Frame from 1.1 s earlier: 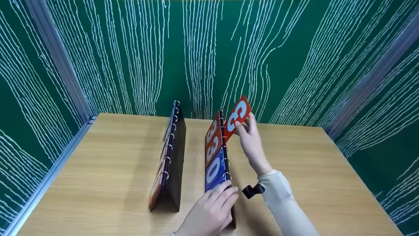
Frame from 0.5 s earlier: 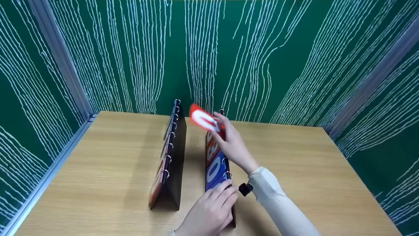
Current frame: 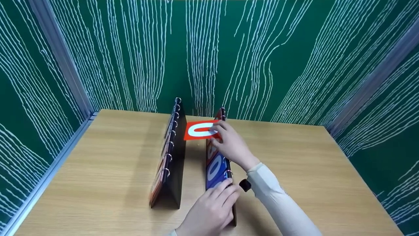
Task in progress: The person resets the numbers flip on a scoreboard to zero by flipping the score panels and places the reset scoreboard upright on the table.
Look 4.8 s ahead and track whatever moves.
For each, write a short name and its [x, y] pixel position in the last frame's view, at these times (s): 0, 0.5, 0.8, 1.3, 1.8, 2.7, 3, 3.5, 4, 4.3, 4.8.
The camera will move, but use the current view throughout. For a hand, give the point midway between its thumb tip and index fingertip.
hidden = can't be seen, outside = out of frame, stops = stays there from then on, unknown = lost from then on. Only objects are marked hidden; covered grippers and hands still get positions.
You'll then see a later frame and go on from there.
red number flip card: [202, 130] [201, 126] [202, 127] [207, 138] [213, 144] [212, 145] [209, 145] [213, 144] stops
right hand: [219, 134] [221, 129] [219, 130] [217, 140] [218, 145] [211, 143] [212, 138] [231, 122] [238, 126] [235, 130] [238, 133]

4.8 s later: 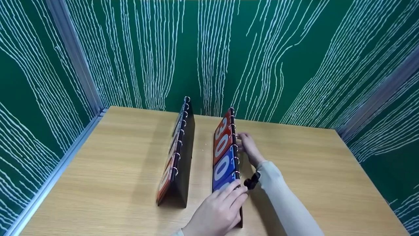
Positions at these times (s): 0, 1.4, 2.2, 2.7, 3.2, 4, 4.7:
red number flip card: hidden hidden hidden [232, 125] [235, 116] [242, 99] [212, 102]

